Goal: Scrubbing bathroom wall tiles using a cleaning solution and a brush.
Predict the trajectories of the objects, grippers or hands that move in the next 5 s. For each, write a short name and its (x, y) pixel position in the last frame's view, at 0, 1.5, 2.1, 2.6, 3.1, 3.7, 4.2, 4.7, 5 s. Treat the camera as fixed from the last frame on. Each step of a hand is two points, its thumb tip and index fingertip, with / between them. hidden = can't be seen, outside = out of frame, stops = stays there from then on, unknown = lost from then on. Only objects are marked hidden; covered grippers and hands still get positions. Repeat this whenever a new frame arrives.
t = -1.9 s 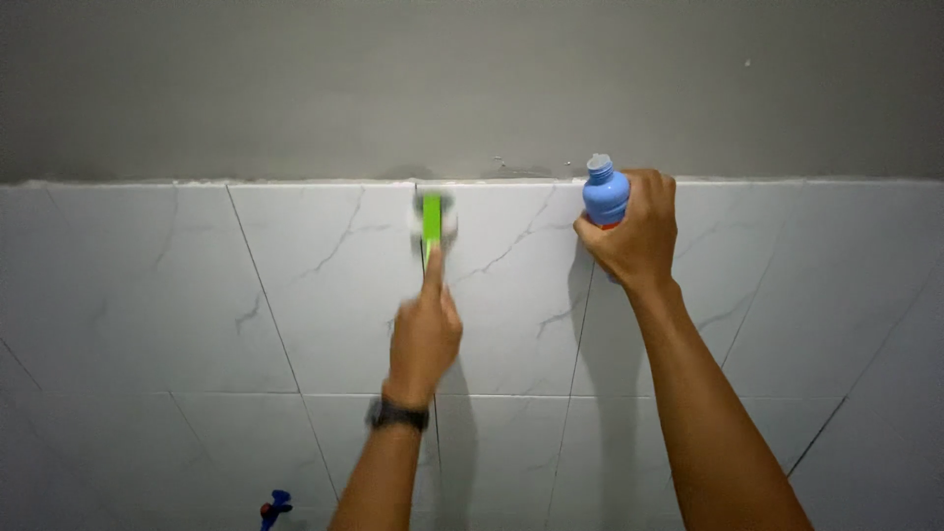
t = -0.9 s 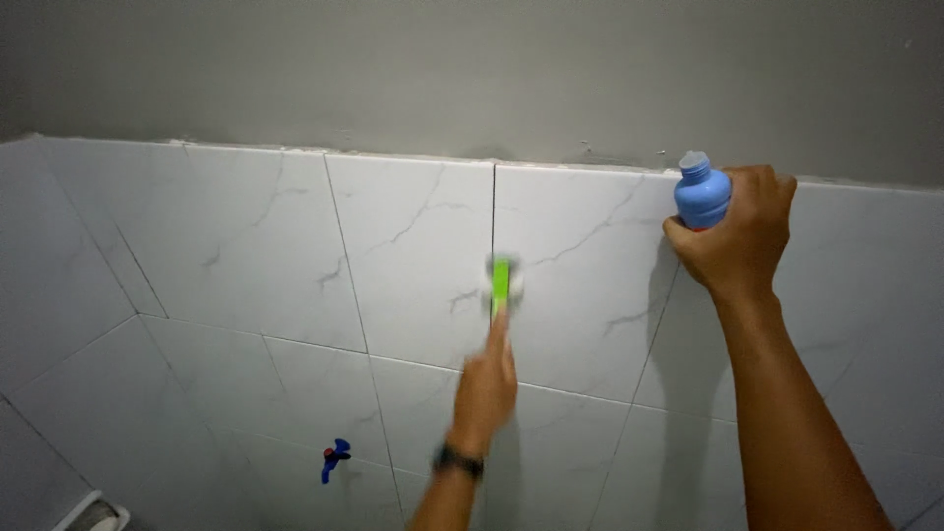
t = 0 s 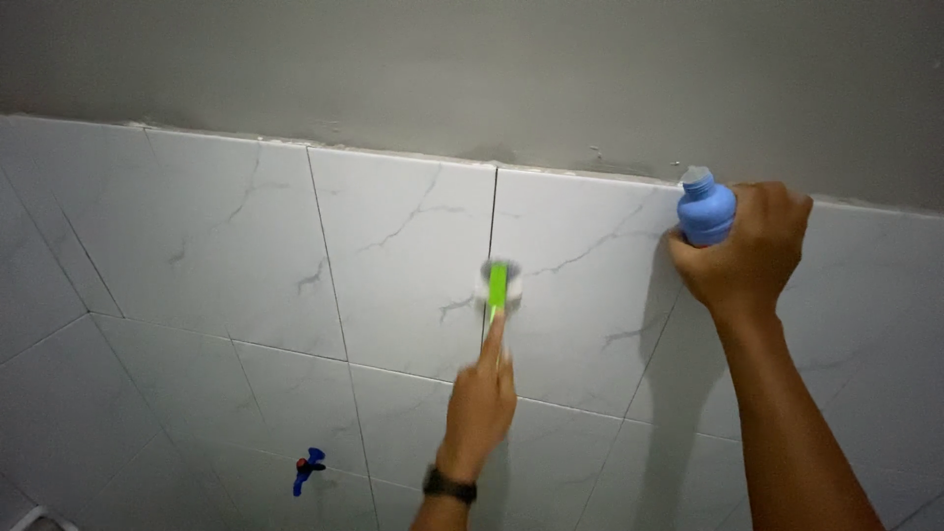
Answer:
green scrub brush: (497, 299) (514, 265) (503, 299) (510, 306) (514, 316) (530, 254) (524, 209) (518, 264) (517, 208)
blue cleaning solution bottle: (706, 221) (711, 221) (710, 226) (705, 201) (662, 229) (739, 204) (727, 209) (709, 224) (711, 224)
left hand: (509, 356)/(492, 312) (535, 322)/(510, 282) (509, 347)/(497, 307) (517, 354)/(506, 313) (519, 372)/(510, 329) (534, 312)/(527, 266) (531, 278)/(520, 233) (526, 320)/(513, 272) (525, 274)/(512, 223)
right hand: (679, 235)/(723, 208) (687, 235)/(729, 207) (683, 243)/(730, 205) (685, 248)/(711, 200) (648, 258)/(653, 233) (704, 233)/(749, 196) (698, 226)/(744, 185) (684, 234)/(725, 184) (686, 241)/(722, 196)

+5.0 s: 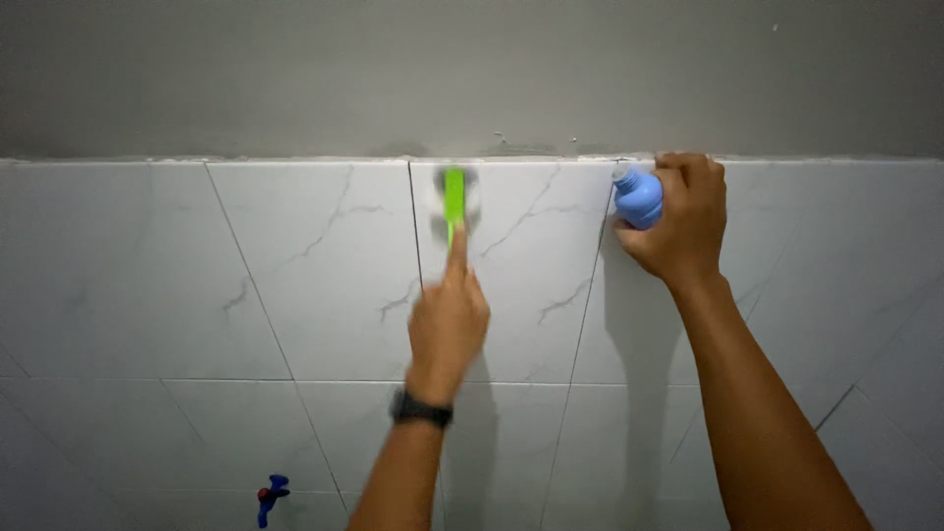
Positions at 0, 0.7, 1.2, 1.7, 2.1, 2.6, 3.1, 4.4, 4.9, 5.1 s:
green scrub brush: (454, 214) (489, 263) (502, 200) (516, 264) (542, 321) (560, 224) (586, 262) (587, 255) (423, 219) (499, 221)
blue cleaning solution bottle: (643, 207) (645, 211) (635, 218) (629, 225) (631, 226) (638, 217) (643, 213) (649, 216) (673, 218) (672, 218)
left hand: (472, 280)/(451, 230) (505, 321)/(482, 275) (531, 274)/(497, 215) (545, 333)/(513, 275) (572, 377)/(534, 321) (594, 300)/(558, 238) (616, 337)/(579, 271) (587, 335)/(582, 270) (455, 286)/(435, 221) (505, 297)/(493, 233)
right hand: (622, 225)/(650, 178) (623, 228)/(652, 193) (620, 235)/(648, 196) (615, 238)/(642, 203) (614, 236)/(641, 207) (618, 221)/(649, 185) (624, 226)/(648, 185) (620, 224)/(651, 185) (639, 224)/(677, 185) (637, 224)/(680, 182)

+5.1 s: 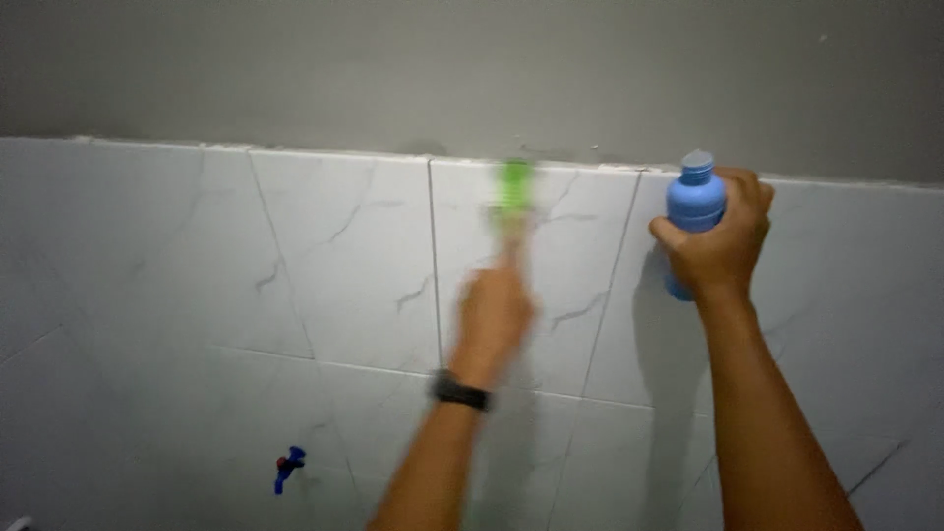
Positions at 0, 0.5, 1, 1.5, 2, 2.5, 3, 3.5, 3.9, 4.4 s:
green scrub brush: (513, 207) (456, 225) (532, 312) (466, 340) (456, 265) (455, 357) (446, 405) (449, 392) (445, 316) (461, 379)
blue cleaning solution bottle: (693, 220) (712, 227) (583, 426) (522, 461) (503, 496) (493, 502) (443, 515) (428, 483) (425, 403) (381, 418)
left hand: (512, 282)/(506, 218) (476, 296)/(467, 228) (527, 374)/(524, 313) (469, 395)/(459, 341) (462, 336)/(445, 282) (457, 409)/(447, 365) (448, 448)/(441, 405) (426, 416)/(451, 396) (408, 431)/(430, 420) (365, 427)/(392, 428)
right hand: (657, 223)/(705, 183) (672, 234)/(728, 183) (566, 416)/(600, 374) (498, 457)/(517, 424) (480, 488)/(503, 463) (470, 498)/(494, 472) (425, 506)/(439, 489) (420, 472)/(429, 452) (405, 384)/(430, 379) (450, 431)/(468, 394)

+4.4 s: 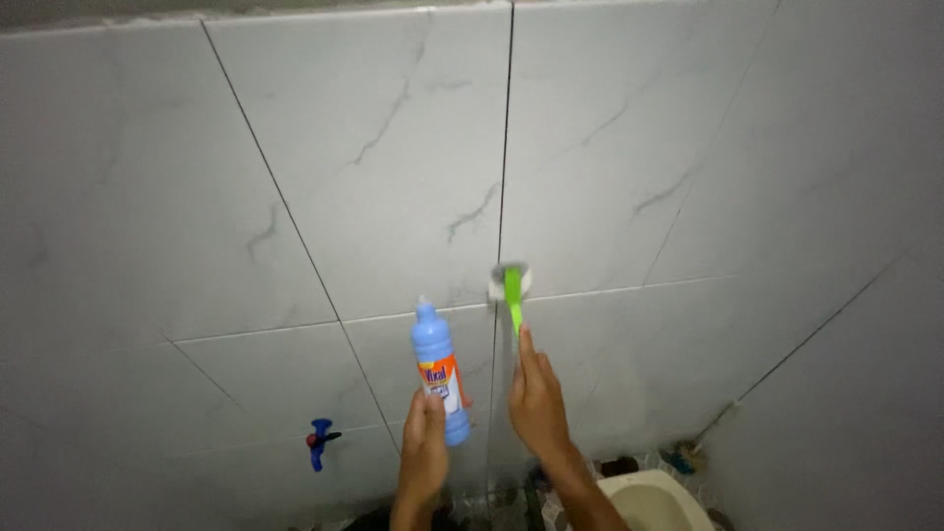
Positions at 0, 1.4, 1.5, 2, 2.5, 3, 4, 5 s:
green scrub brush: (515, 304) (518, 292) (528, 226) (508, 321) (515, 183) (521, 198) (546, 249) (536, 346)
blue cleaning solution bottle: (440, 372) (433, 351) (436, 347) (440, 355) (431, 370) (448, 371) (453, 381) (463, 388)
left hand: (430, 389)/(452, 379) (439, 377)/(440, 362) (440, 380)/(443, 366) (444, 386)/(443, 369) (436, 397)/(434, 383) (449, 398)/(449, 382) (458, 405)/(451, 385) (475, 418)/(461, 391)
right hand: (518, 363)/(529, 319) (518, 342)/(530, 300) (525, 294)/(538, 248) (505, 367)/(516, 325) (512, 258)/(525, 208) (514, 273)/(529, 220) (539, 309)/(552, 268) (533, 387)/(543, 347)

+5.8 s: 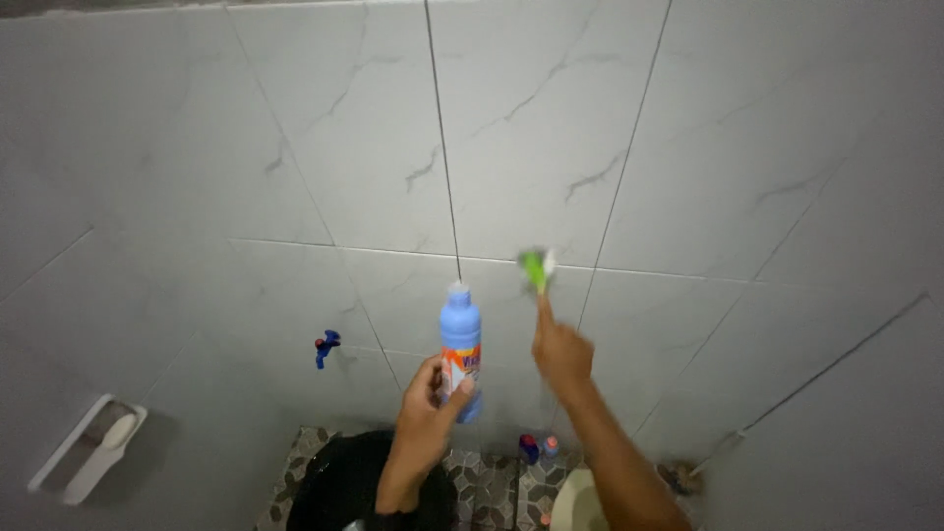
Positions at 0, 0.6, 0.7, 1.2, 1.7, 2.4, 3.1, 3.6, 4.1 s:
green scrub brush: (538, 282) (515, 306) (522, 306) (533, 267) (569, 131) (626, 270) (646, 300) (585, 267) (464, 256)
blue cleaning solution bottle: (460, 353) (432, 290) (443, 289) (444, 306) (446, 311) (433, 308) (432, 307) (418, 313) (434, 320)
left hand: (467, 379)/(458, 354) (434, 312)/(440, 304) (437, 312)/(445, 305) (440, 324)/(451, 317) (443, 332)/(452, 322) (434, 330)/(440, 315) (431, 326)/(438, 316) (421, 332)/(427, 324) (433, 337)/(440, 324)
right hand: (542, 322)/(548, 285) (511, 330)/(531, 298) (507, 343)/(527, 310) (519, 299)/(541, 267) (545, 201)/(569, 153) (602, 297)/(624, 283) (533, 329)/(537, 319) (561, 302)/(574, 291) (477, 295)/(483, 267)

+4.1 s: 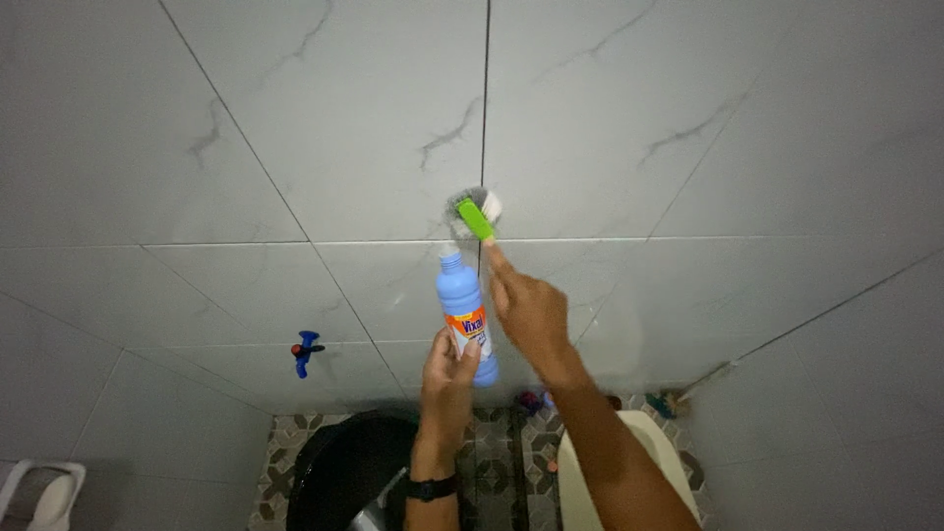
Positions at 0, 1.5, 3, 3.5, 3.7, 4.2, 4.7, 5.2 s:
green scrub brush: (484, 233) (610, 44) outside outside outside outside (541, 88) (534, 117)
blue cleaning solution bottle: (466, 317) outside outside outside outside outside outside outside
left hand: (473, 341)/(472, 320) outside outside outside outside outside outside outside
right hand: (505, 277)/(509, 244) (610, 129)/(616, 86) (573, 66)/outside outside (559, 71)/outside outside (535, 156)/(548, 98) (525, 174)/(542, 122)

